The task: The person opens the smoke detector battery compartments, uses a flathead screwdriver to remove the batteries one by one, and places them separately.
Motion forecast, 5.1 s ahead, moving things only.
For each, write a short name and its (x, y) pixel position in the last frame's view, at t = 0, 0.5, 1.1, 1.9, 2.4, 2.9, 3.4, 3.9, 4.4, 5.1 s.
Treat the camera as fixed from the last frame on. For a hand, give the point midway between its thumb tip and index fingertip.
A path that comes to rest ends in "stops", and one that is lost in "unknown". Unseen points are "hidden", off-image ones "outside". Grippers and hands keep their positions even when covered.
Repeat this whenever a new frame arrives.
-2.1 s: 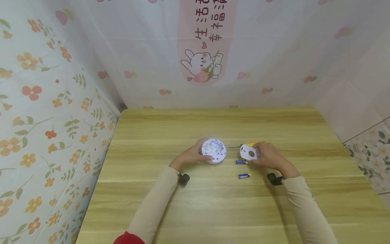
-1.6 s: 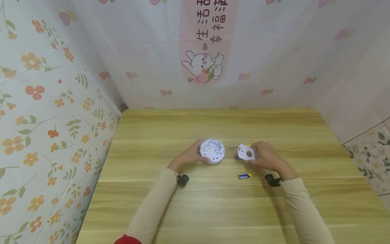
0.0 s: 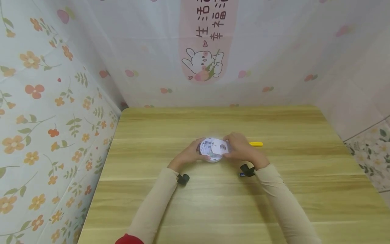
white smoke detector cover plate: (220, 147) (211, 146) (209, 147) (210, 147) (212, 147) (212, 148) (212, 148) (210, 148) (211, 147) (220, 147)
right hand: (226, 148) (217, 148) (215, 149) (215, 150) (221, 148) (222, 149) (222, 149) (215, 149) (215, 149) (225, 149)

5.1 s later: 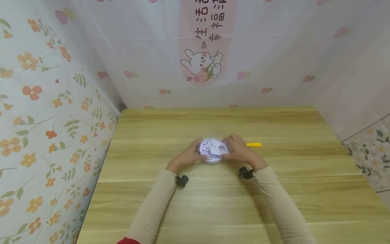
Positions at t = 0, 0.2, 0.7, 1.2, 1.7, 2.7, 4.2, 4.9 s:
white smoke detector cover plate: (219, 148) (220, 148) (215, 148) (209, 149) (208, 149) (211, 150) stops
right hand: (224, 149) (225, 150) (221, 150) (215, 150) (214, 150) (218, 149) (222, 153) (223, 152)

